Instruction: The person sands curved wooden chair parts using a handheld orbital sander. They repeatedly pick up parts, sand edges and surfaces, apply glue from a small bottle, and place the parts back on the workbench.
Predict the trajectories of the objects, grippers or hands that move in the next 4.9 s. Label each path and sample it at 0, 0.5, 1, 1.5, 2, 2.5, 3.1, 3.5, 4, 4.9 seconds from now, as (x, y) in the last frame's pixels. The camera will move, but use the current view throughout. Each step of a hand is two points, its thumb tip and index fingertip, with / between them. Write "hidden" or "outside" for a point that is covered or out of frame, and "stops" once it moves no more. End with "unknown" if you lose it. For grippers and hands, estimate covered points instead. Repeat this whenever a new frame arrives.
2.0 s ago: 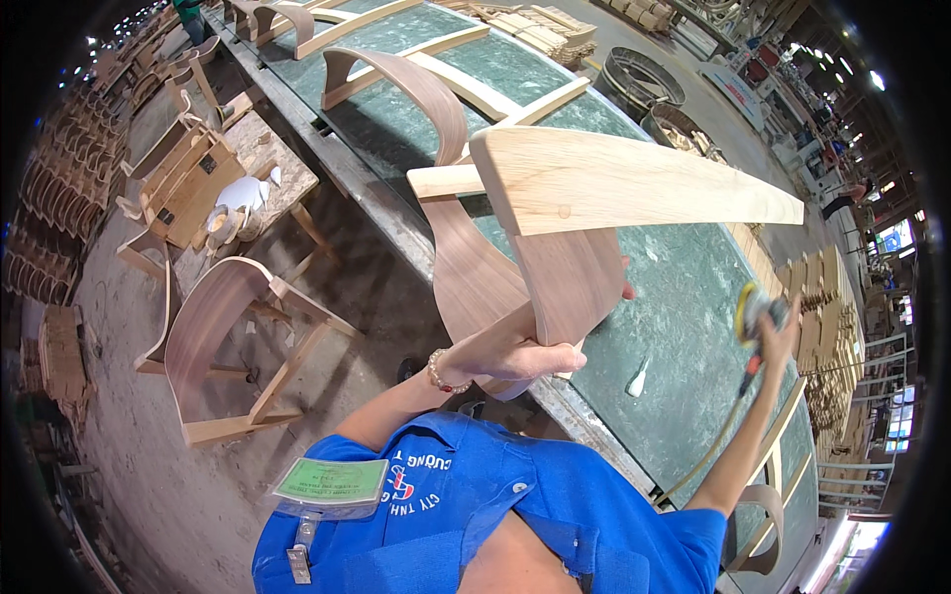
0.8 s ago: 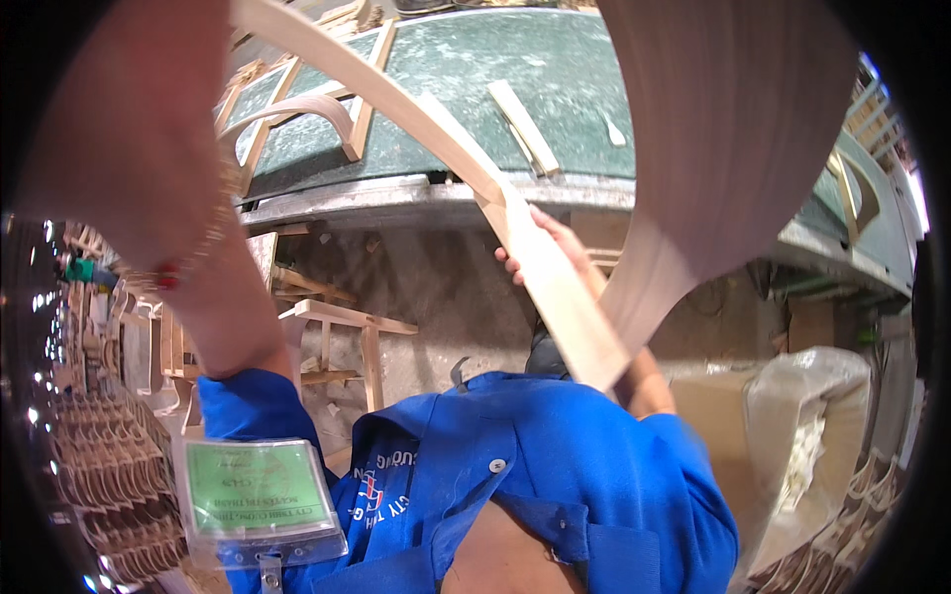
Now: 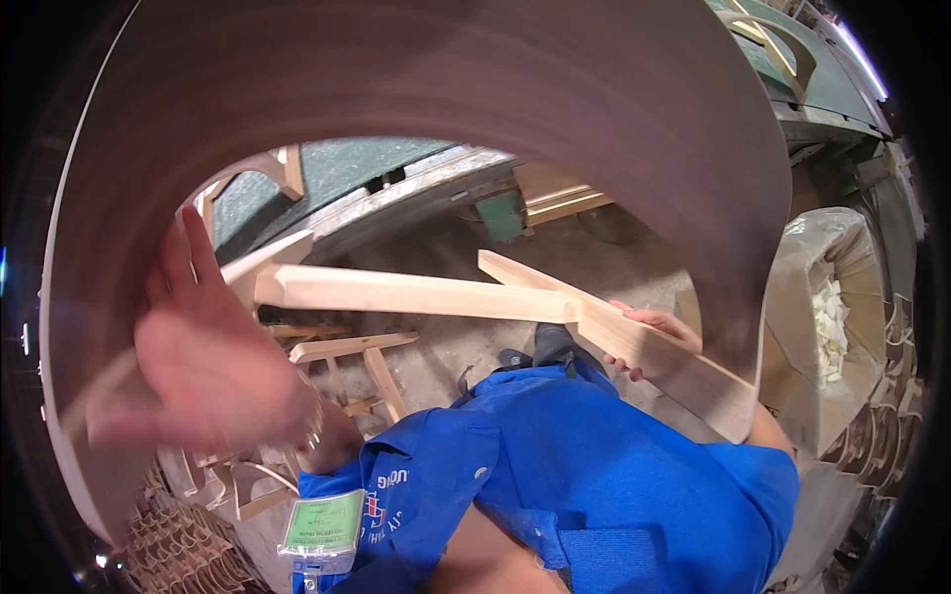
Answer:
wooden chair frame with curved backrest: (446, 163) (508, 190) (523, 223) (514, 229) (507, 235) (506, 243) (503, 233) (499, 230) stops
orbital sander with yellow pad: (598, 55) (598, 55) (598, 55) (603, 55) (609, 54) (621, 98) (643, 239) (640, 239) (640, 242) (600, 188)
left hand: (55, 388)/(99, 225) (283, 255)/(305, 226) (386, 273)/(412, 270) (364, 299)/(358, 299) (390, 316)/(390, 313) (387, 317)/(386, 317) (389, 311)/(389, 312) stops
right hand: (636, 314)/(612, 306) (651, 285)/(634, 280) (627, 242)/(615, 255) (629, 223)/(627, 237) (615, 63)/(623, 38) (628, 98)/(626, 72) (668, 270)/(654, 224) (663, 265)/(650, 220) (665, 270)/(654, 225) (618, 202)/(604, 163)

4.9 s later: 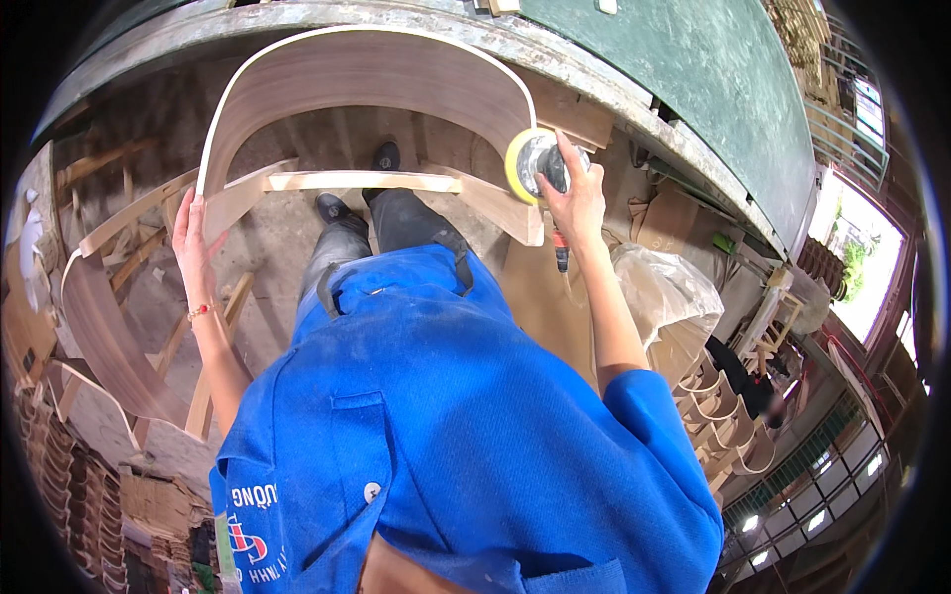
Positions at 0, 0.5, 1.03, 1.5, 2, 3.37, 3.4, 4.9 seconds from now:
wooden chair frame with curved backrest: (369, 107) (369, 104) (365, 106) (354, 108) (369, 104) (334, 107) (334, 106) (318, 104)
orbital sander with yellow pad: (541, 165) (547, 163) (551, 172) (552, 182) (217, 161) (187, 153) (186, 155) (179, 167)
left hand: (194, 198)/(193, 188) (193, 197)/(191, 186) (193, 196)/(191, 187) (200, 199)/(193, 191) (239, 209)/(214, 194) stops
right hand: (542, 173)/(563, 127) (545, 182)/(567, 134) (549, 188)/(571, 142) (558, 195)/(574, 145) (250, 158)/(191, 131) (217, 157)/(164, 130) (218, 160)/(164, 135) (209, 162)/(153, 144)

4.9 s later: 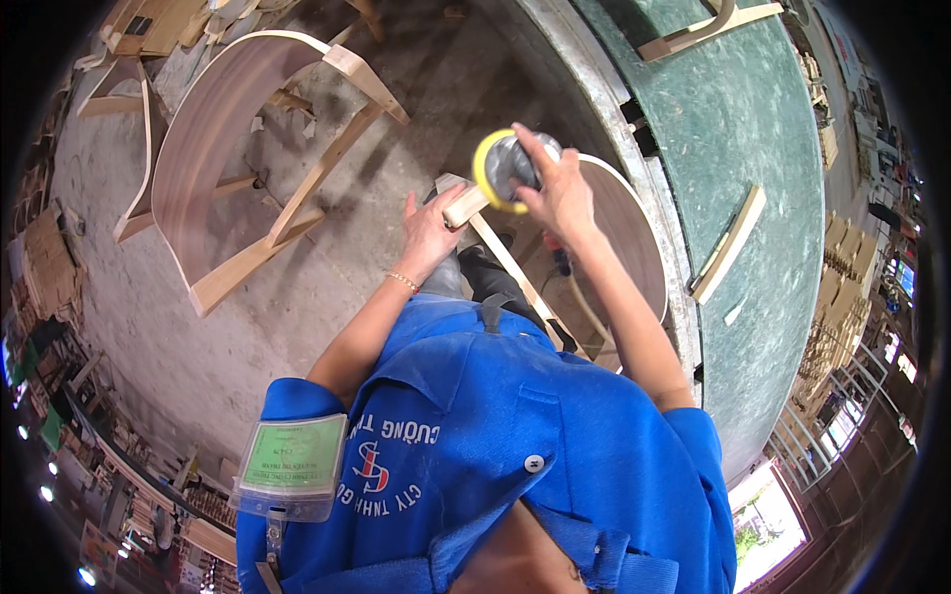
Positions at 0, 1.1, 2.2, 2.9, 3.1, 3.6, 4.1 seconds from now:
wooden chair frame with curved backrest: (597, 245) (571, 236) (575, 240) (564, 233) (564, 247) (544, 219) (569, 235)
orbital sander with yellow pad: (511, 168) (518, 166) (503, 173) (508, 155) (523, 209) (717, 222) (708, 233)
thin metal chisel with taped handle: (709, 260) (709, 260) (709, 260) (709, 260) (709, 260) (709, 260) (699, 280)
left hand: (467, 221)/(465, 183) (459, 216)/(454, 183) (456, 216)/(447, 185) (452, 215)/(446, 190) (438, 217)/(452, 190) (487, 178)/(485, 162) (639, 225)/(643, 209)
right hand: (521, 190)/(519, 128) (517, 193)/(525, 141) (504, 195)/(500, 135) (505, 175)/(493, 121) (520, 229)/(526, 169) (719, 216)/(744, 223) (711, 252)/(713, 257)

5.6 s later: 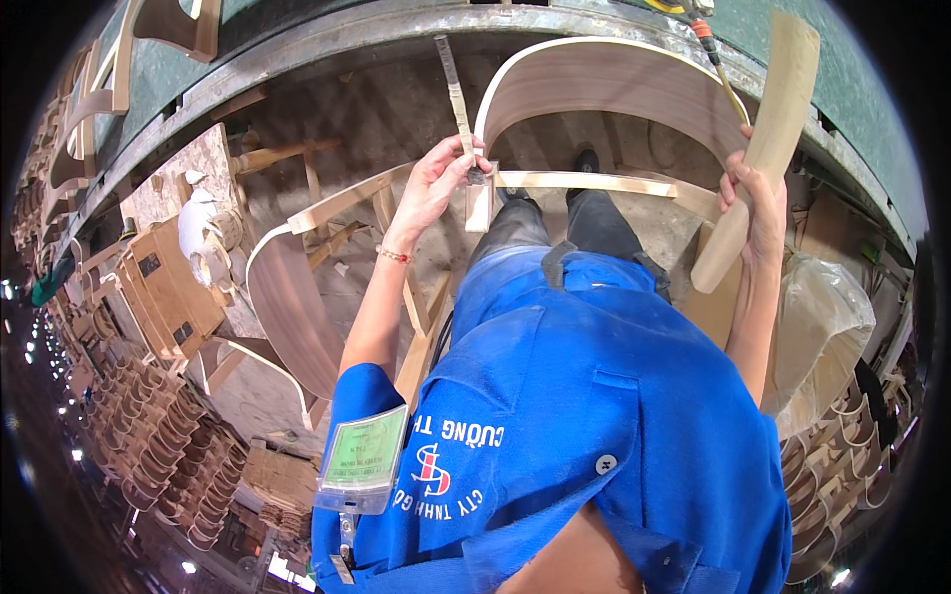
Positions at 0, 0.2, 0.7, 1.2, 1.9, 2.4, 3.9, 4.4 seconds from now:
long pale wooden stick: (762, 151) (764, 169) (746, 170) (720, 155) (543, 67) (532, 85) (882, 290) (873, 280)
thin metal chisel with taped handle: (458, 107) (463, 109) (462, 112) (464, 110) (468, 119) (472, 127) (773, 157) (773, 161)
left hand: (472, 156)/(481, 142) (474, 157)/(484, 146) (475, 160)/(486, 146) (475, 160)/(486, 147) (475, 167)/(487, 154) (476, 171)/(489, 162) (771, 194)/(770, 182) (768, 195)/(766, 185)
right hand: (739, 163)/(739, 126) (740, 185)/(745, 146) (723, 187)/(729, 149) (698, 180)/(704, 142) (601, 142)/(576, 54) (624, 164)/(587, 74) (867, 292)/(886, 277) (858, 295)/(875, 268)

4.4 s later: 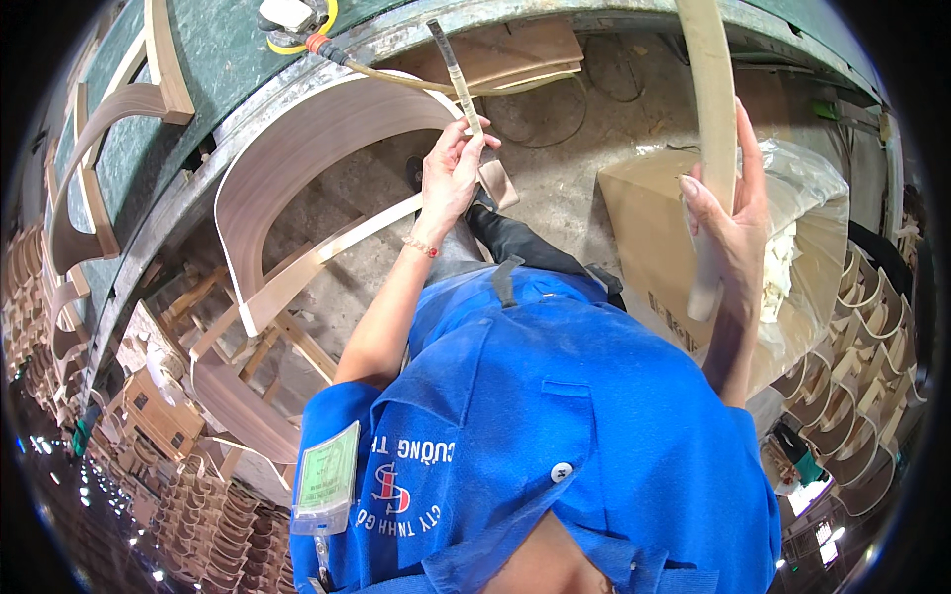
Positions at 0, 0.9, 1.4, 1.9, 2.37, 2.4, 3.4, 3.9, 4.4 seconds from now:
long pale wooden stick: (716, 134) (640, 50) (467, 9) (403, 142) (596, 82) (613, 81) (667, 141) (594, 99) (528, 82)
thin metal chisel with taped handle: (464, 95) (383, 118) (222, 128) (247, 139) (410, 106) (421, 101) (454, 95) (454, 97) (485, 110)
left hand: (484, 137)/(487, 124) (416, 136)/(414, 120) (241, 143)/(246, 132) (274, 149)/(274, 137) (441, 139)/(441, 122) (449, 138)/(450, 122) (479, 143)/(480, 128) (478, 145)/(480, 130) (486, 151)/(490, 134)
right hand: (686, 181)/(725, 110) (639, 84)/(645, 15) (481, 41)/(500, 25) (481, 204)/(485, 163) (617, 163)/(634, 126) (626, 162)/(644, 126) (659, 202)/(679, 163) (635, 202)/(659, 128) (635, 208)/(653, 105)

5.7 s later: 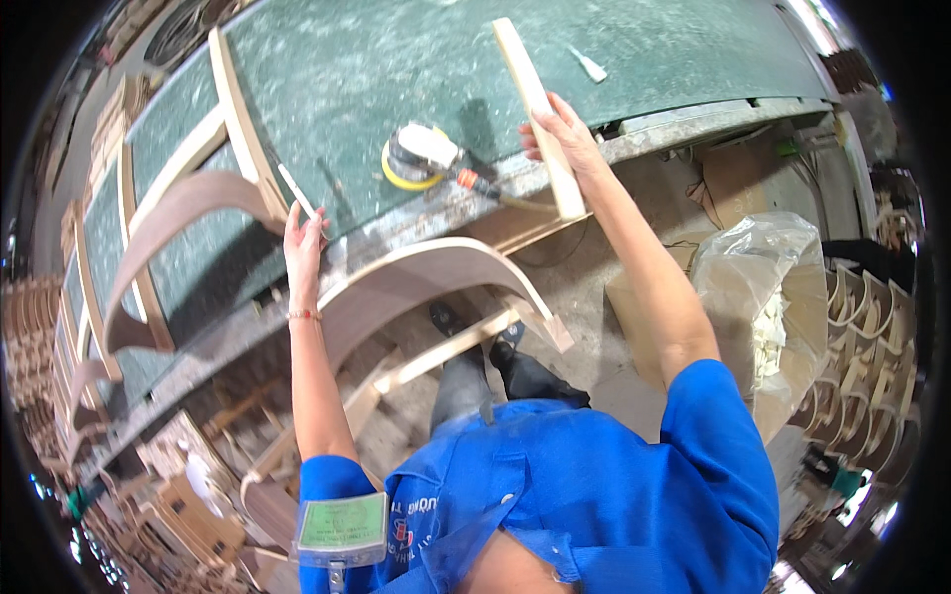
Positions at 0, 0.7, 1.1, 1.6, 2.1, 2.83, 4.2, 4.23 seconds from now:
wooden chair frame with curved backrest: (423, 304) (421, 321) (575, 489) outside (891, 185) outside outside outside
long pale wooden stick: (541, 119) (536, 91) (536, 91) (536, 91) (536, 91) (536, 91) (257, 101) (249, 108)
thin metal chisel with taped handle: (296, 189) (339, 135) stops
wooden chair frame with curved backrest: (186, 196) (186, 196) (186, 196) (186, 196) (186, 196) (186, 196) (158, 205) (146, 212)
left hand: (318, 218)/(308, 204) (318, 384)/(327, 387) (350, 456)/(365, 432) unknown
right hand: (539, 125)/(545, 109) (525, 287)/(513, 288) (670, 481)/(657, 467) unknown

